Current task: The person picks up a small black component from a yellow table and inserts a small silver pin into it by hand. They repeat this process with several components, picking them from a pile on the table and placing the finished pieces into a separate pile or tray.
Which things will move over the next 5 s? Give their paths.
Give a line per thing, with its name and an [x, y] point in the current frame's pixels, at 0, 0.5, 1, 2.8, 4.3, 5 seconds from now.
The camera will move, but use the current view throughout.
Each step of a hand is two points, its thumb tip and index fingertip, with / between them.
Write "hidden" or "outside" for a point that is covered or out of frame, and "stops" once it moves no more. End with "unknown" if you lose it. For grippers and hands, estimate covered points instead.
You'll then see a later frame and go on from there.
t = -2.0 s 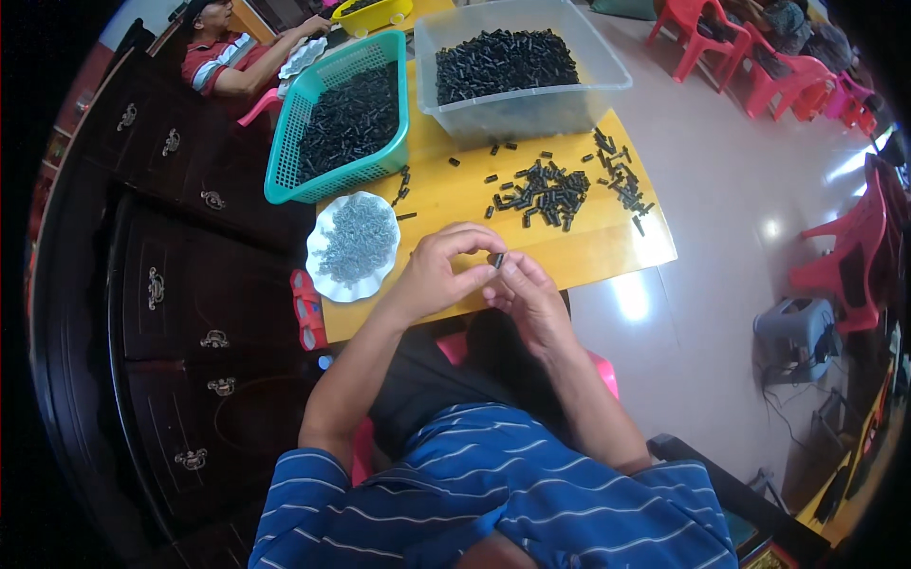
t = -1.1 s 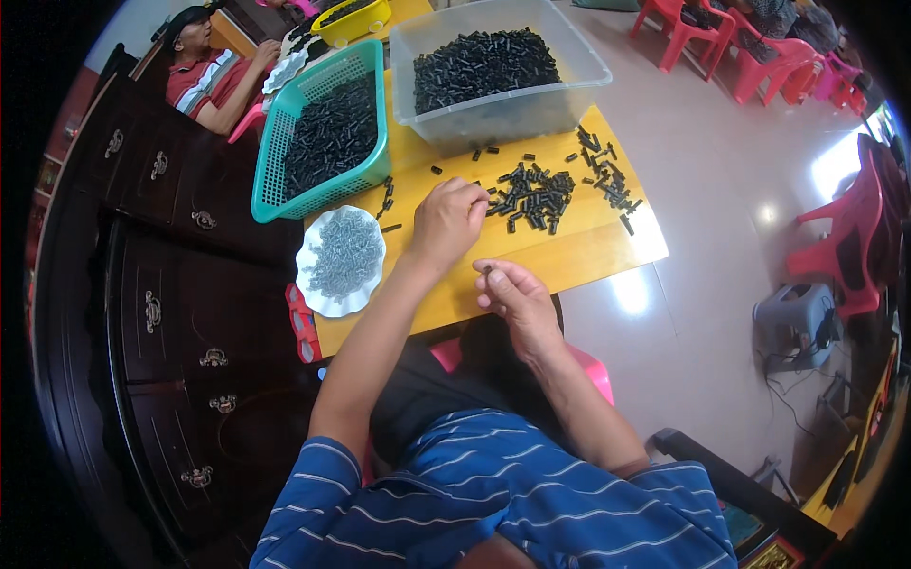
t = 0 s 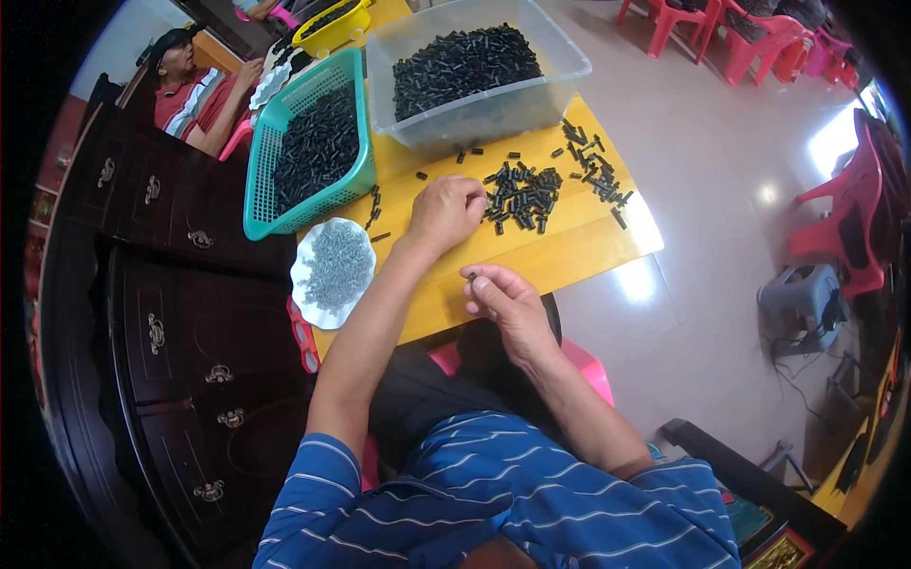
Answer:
left hand: [481, 196]/[479, 195] [487, 195]/[483, 196] [464, 274]/[464, 268] [470, 295]/[468, 286] [473, 203]/[473, 200] [459, 282]/[460, 274]
right hand: [477, 276]/[464, 269] [478, 276]/[464, 268] [483, 275]/[467, 280] [488, 272]/[481, 275] stops

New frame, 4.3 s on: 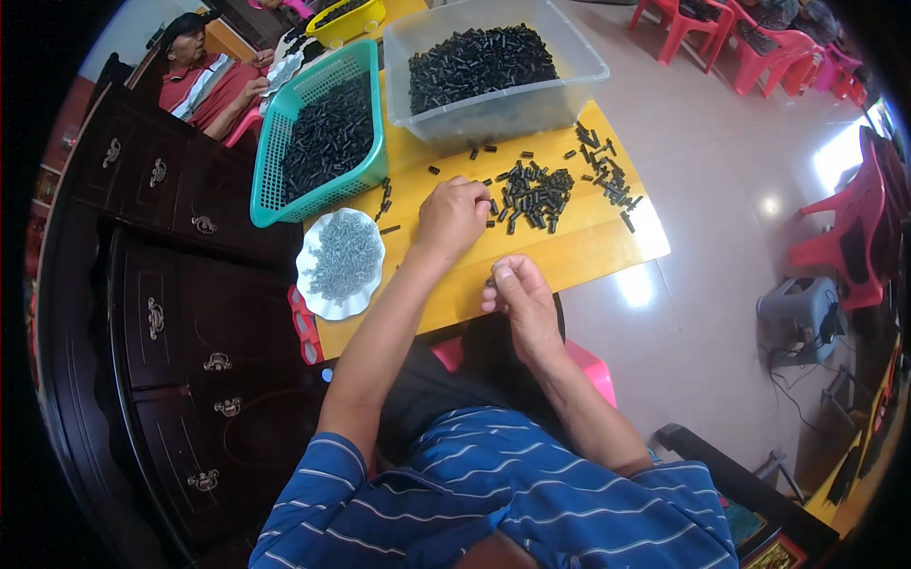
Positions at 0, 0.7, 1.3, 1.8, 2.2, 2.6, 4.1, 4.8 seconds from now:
small black plastic component: [492, 280] [489, 280] [486, 284] [488, 277] [485, 281] [478, 284] [443, 290] [388, 319]
left hand: [483, 200]/[483, 197] [469, 277]/[471, 269] [478, 291]/[478, 288] [484, 293]/[481, 262] [483, 289]/[481, 259] [481, 289]/[475, 262] [448, 295]/[439, 273] [399, 321]/[379, 296]
right hand: [500, 263]/[494, 267] [503, 264]/[494, 267] [493, 273]/[490, 274] [499, 264]/[493, 266] [497, 266]/[489, 270] [503, 264]/[495, 270] [501, 269]/[493, 280] [383, 268]/[388, 267]

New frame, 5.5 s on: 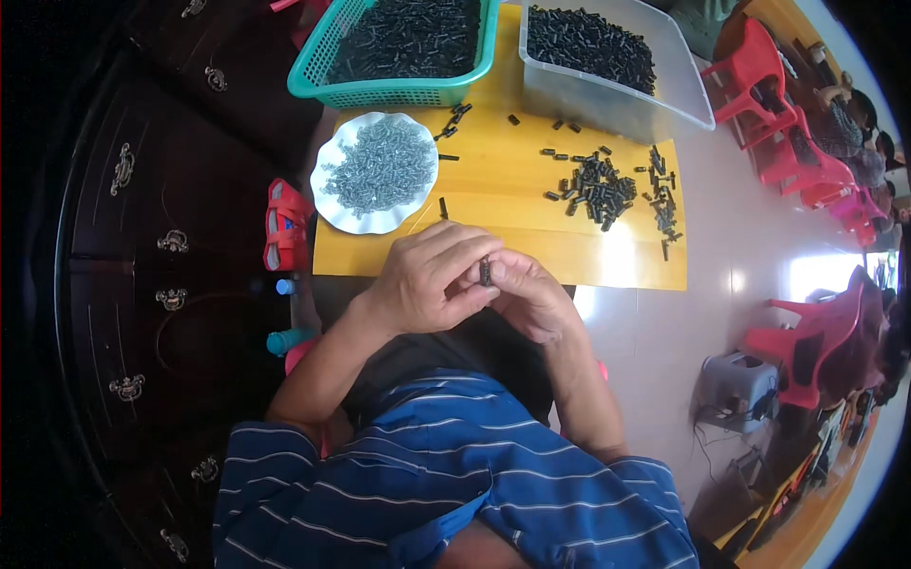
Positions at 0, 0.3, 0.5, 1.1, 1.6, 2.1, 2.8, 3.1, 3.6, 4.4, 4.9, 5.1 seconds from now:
left hand: [487, 284]/[494, 241] [487, 285]/[498, 249] [483, 281]/[493, 249] [475, 261]/[483, 242] [431, 62]/[431, 57] [553, 178]/[558, 170] [569, 170]/[574, 166] [575, 167]/[579, 166] [574, 164]/[572, 164] [561, 190]/[564, 187] [511, 233]/[517, 226] [503, 250]/[507, 242]
right hand: [502, 260]/[471, 268] [506, 265]/[475, 267] [501, 261]/[470, 266] [492, 252]/[468, 258] [490, 243]/[475, 243] [497, 240]/[483, 240] [498, 235]/[483, 234] [495, 233]/[482, 231] [487, 230]/[475, 230] [546, 215]/[530, 215] [525, 220]/[509, 227] [512, 230]/[496, 238]

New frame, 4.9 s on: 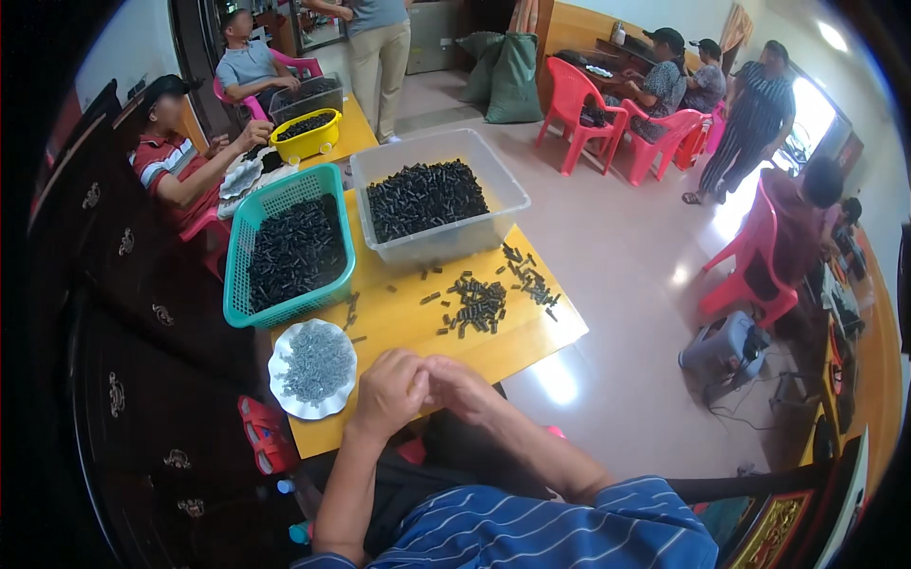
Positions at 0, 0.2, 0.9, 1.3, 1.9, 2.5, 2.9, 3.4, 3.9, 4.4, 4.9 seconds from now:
left hand: [420, 371]/[420, 365] [419, 385]/[418, 379] [427, 425]/[425, 424] [420, 425]/[417, 425] [425, 428]/[424, 428] [428, 429]/[424, 433] [439, 431]/[436, 431] [442, 435]/[437, 437] [445, 437]/[441, 440] stops
right hand: [430, 357]/[422, 367] [424, 369]/[416, 379] [434, 414]/[431, 424] [433, 421]/[432, 423] [437, 421]/[435, 423] [444, 412]/[444, 415] [482, 330]/[484, 332] [461, 317]/[468, 325] [506, 302]/[513, 300] [507, 300]/[505, 294] [499, 308]/[497, 304]

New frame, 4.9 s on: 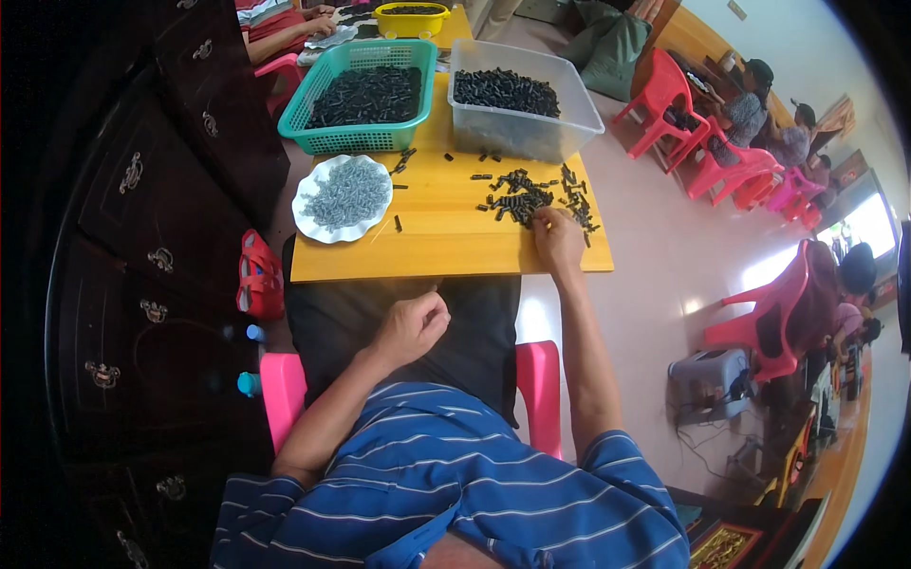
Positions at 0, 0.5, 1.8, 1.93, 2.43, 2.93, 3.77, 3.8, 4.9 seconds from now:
small black plastic sleeve: hidden hidden [534, 231] [532, 231] [525, 228] [473, 231] [458, 230] [454, 229] [452, 252]
left hand: [446, 311]/[441, 313] [451, 310]/[446, 312] [453, 315]/[448, 317] [455, 314]/[450, 316] [465, 281]/[461, 284] [460, 225]/[460, 221] [461, 230]/[463, 221] [457, 229]/[458, 219] [441, 252]/[445, 245]
right hand: [541, 215]/[540, 211] [556, 223]/[556, 221] [530, 230]/[538, 228] [531, 231]/[537, 230] [535, 220]/[523, 223] [487, 226]/[467, 231] [478, 236]/[460, 240] [478, 237]/[461, 238] [464, 252]/[463, 247]

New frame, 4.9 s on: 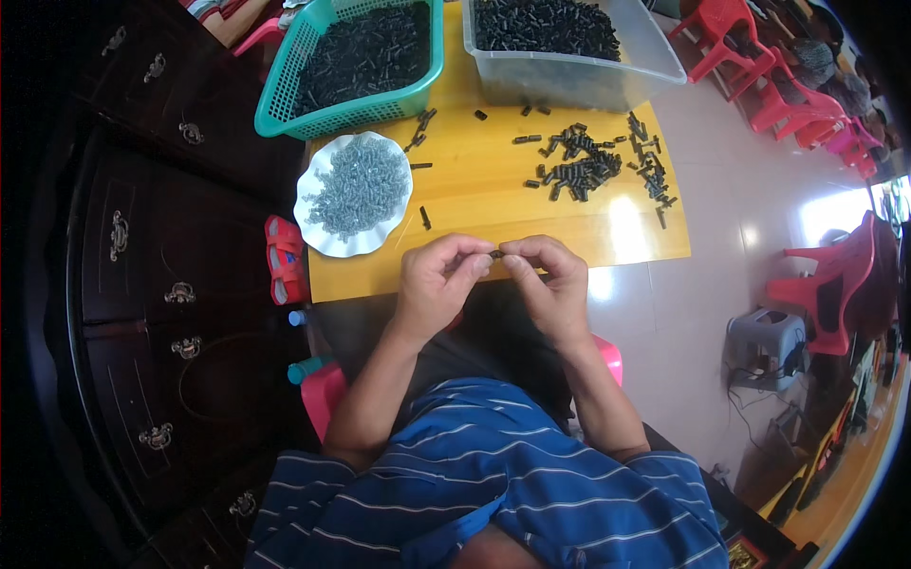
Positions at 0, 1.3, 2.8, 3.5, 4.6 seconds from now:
left hand: [481, 255]/[485, 245] [504, 262]/[512, 223] [508, 275]/[519, 234] [493, 259]/[488, 245] [489, 252]/[478, 270]
right hand: [510, 254]/[508, 247] [513, 249]/[499, 248] [516, 247]/[489, 250] [511, 243]/[499, 260] [503, 259]/[502, 267]

